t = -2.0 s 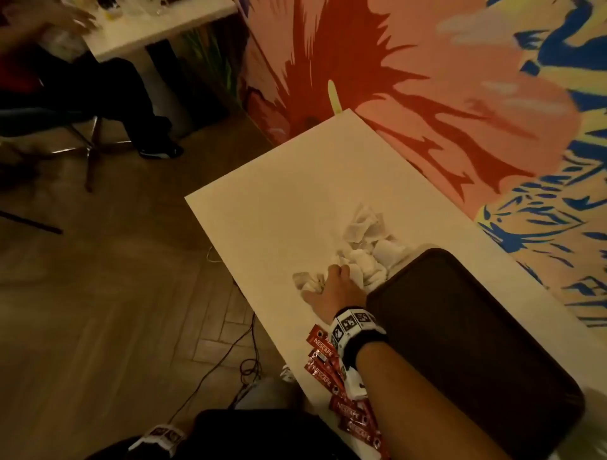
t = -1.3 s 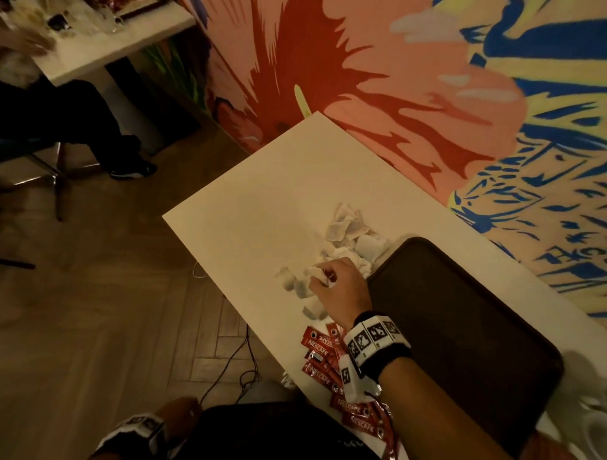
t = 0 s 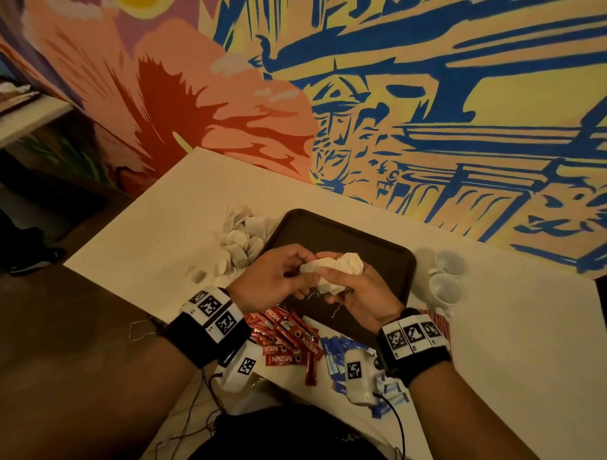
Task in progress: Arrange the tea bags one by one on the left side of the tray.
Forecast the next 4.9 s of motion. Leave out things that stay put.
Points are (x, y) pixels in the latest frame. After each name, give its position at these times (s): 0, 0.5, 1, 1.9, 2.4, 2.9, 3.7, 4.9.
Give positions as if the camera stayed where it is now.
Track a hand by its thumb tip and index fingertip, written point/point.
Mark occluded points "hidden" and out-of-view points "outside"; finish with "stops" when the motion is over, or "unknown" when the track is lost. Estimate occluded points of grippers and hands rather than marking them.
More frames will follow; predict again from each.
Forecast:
bunch of white tea bags: (336, 271) (350, 254) (322, 239) (333, 229) (331, 228) (331, 225) (334, 212) (364, 221)
white tea bag: hidden (308, 234) (301, 218) (296, 183) (299, 214) (303, 211) (298, 199) (298, 199)
left hand: (317, 279)/(317, 266) (309, 238)/(308, 240) (303, 220)/(301, 221) (298, 176)/(297, 175) (299, 209)/(301, 208) (305, 205)/(306, 205) (313, 197)/(319, 197) (299, 212)/(305, 205)
right hand: (323, 268)/(317, 254) (332, 251)/(335, 242) (301, 230)/(302, 225) (325, 227)/(316, 221) (326, 220)/(320, 219) (327, 216)/(321, 219) (326, 202)/(321, 206) (348, 211)/(340, 202)

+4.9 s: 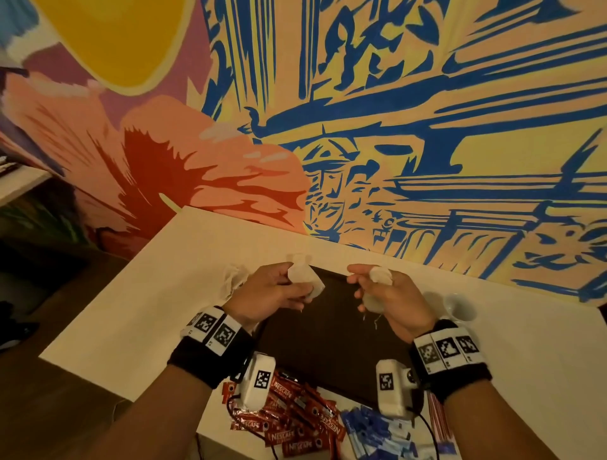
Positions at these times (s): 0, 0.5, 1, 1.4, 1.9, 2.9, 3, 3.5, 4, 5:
bunch of white tea bags: (377, 287) (351, 291) (347, 290) (345, 283) (337, 290) (335, 292) (335, 292) (335, 294) (337, 287) (365, 277)
white tea bag: (305, 280) (315, 279) (289, 244) (286, 241) (292, 259) hidden hidden hidden (297, 261) (297, 261)
left hand: (310, 286)/(315, 276) (310, 272)/(313, 266) (293, 240)/(295, 242) (290, 244)/(292, 245) (295, 264)/(300, 264) (311, 261)/(292, 248) (312, 262)/(292, 249) (309, 260)/(298, 249) (309, 248)/(292, 234) (324, 281)/(326, 275)
right hand: (360, 277)/(349, 269) (322, 288)/(322, 285) (330, 285)/(324, 281) (332, 270)/(326, 274) (329, 290)/(321, 284) (331, 292)/(322, 286) (331, 292)/(322, 286) (330, 294)/(321, 288) (336, 283)/(324, 279) (348, 264)/(342, 269)

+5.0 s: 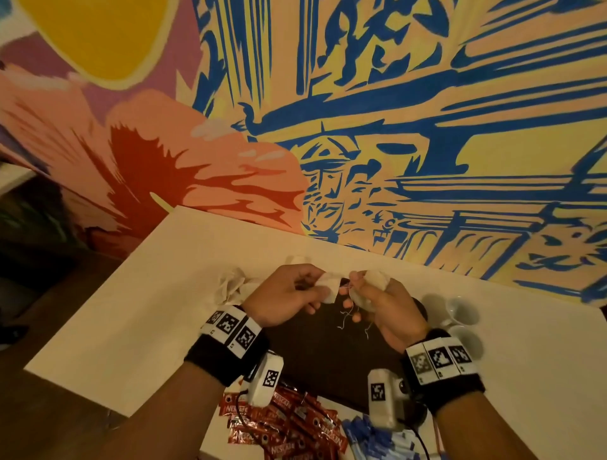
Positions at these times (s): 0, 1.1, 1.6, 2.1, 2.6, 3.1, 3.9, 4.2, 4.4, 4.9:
bunch of white tea bags: (370, 287) (350, 287) (344, 280) (332, 284) (324, 275) (328, 268) (376, 293) (358, 299) (353, 301) (354, 291)
white tea bag: (328, 286) (318, 284) (291, 241) (292, 272) stops
white tea bag: hidden hidden hidden hidden hidden hidden (316, 285) (322, 292) (324, 295) (301, 264)
left hand: (326, 291)/(328, 285) (311, 274)/(313, 272) (290, 233)/(293, 234) (291, 271)/(294, 273) (288, 260)/(295, 256) (306, 237)/(311, 241) (311, 277)/(310, 275) (319, 286)/(318, 281) (317, 290)/(318, 285) (295, 252)/(298, 250)
right hand: (352, 274)/(345, 279) (320, 294)/(329, 297) (336, 273)/(325, 270) (323, 279)/(317, 274) (317, 274)/(312, 270) (321, 265)/(319, 260) (359, 285)/(348, 275) (330, 293)/(326, 300) (325, 308)/(333, 314) (343, 306)/(331, 290)

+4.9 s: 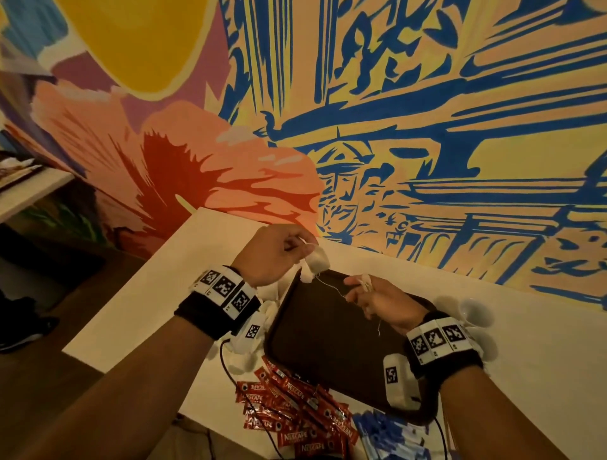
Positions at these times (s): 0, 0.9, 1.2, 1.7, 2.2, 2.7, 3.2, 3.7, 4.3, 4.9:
bunch of white tea bags: (365, 285) (351, 286) (348, 287) (352, 288) (350, 292) (355, 295) (352, 295) (362, 289) (381, 303) (381, 294)
white tea bag: (316, 258) (300, 288) (304, 282) (306, 280) (308, 273) stops
white tea bag: hidden hidden hidden hidden hidden hidden hidden (342, 290) (346, 310) (332, 309)
left hand: (311, 245)/(314, 244) (299, 278)/(301, 279) (301, 273)/(304, 276) (300, 266)/(308, 264) (304, 293)/(304, 289) (306, 288)/(306, 278) (311, 290)/(307, 290) (324, 283)/(326, 279) (348, 314)/(346, 318) (333, 313)/(331, 313)
right hand: (355, 299)/(344, 284) (339, 294)/(337, 286) (337, 294)/(332, 287) (343, 293)/(335, 287) (341, 296)/(334, 290) (346, 297)/(338, 292) (352, 289)/(336, 289) (348, 285)/(341, 286) (353, 303)/(353, 305) (365, 285)/(350, 297)

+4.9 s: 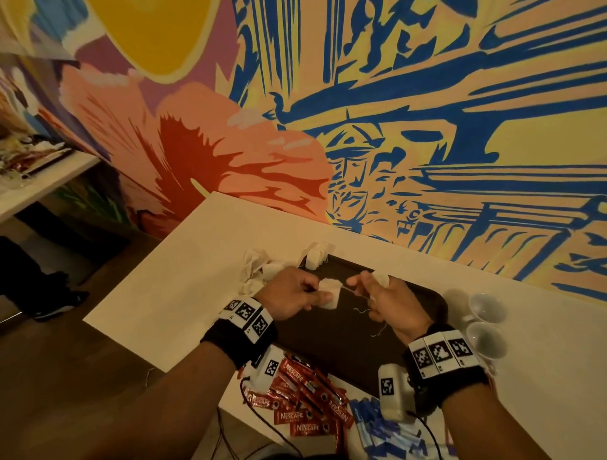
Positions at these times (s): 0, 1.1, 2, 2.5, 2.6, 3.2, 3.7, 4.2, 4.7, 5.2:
bunch of white tea bags: (380, 281) (338, 265) (334, 257) (335, 258) (335, 258) (336, 259) (350, 278) (404, 311) (379, 288) (346, 256)
white tea bag: (329, 293) (313, 267) stops
white tea bag: hidden hidden hidden hidden hidden hidden hidden (348, 302) (346, 292) (317, 254)
left hand: (330, 297)/(328, 297) (307, 260)/(307, 259) (307, 258)/(306, 253) (307, 253)/(305, 250) (306, 253)/(304, 250) (303, 246)/(304, 245) (337, 271)/(337, 271) (338, 288)/(340, 287) (338, 274)/(340, 273) (311, 244)/(312, 243)
right hand: (364, 271)/(349, 282) (329, 260)/(322, 271) (326, 254)/(320, 261) (330, 251)/(321, 261) (328, 250)/(318, 261) (335, 256)/(320, 255) (342, 278)/(339, 271) (382, 299)/(375, 297) (344, 285)/(348, 297) (318, 257)/(319, 268)

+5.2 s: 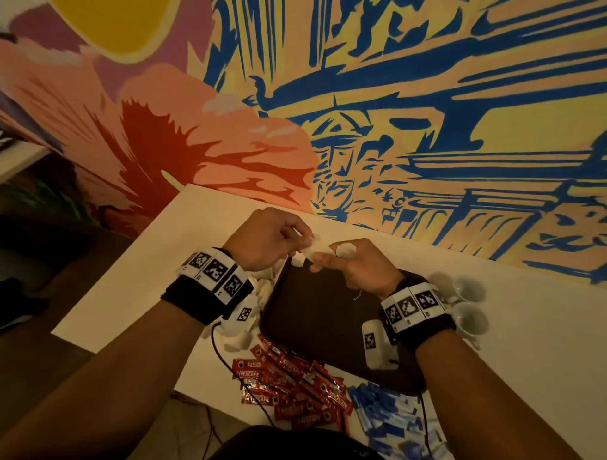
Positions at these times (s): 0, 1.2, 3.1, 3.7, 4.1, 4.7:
bunch of white tea bags: (346, 250) (336, 270) hidden hidden hidden hidden
white tea bag: (317, 249) (294, 264) stops
left hand: (310, 240)/(311, 238) (289, 254)/(298, 260) unknown
right hand: (318, 253)/(318, 264) (333, 268)/(324, 262) unknown

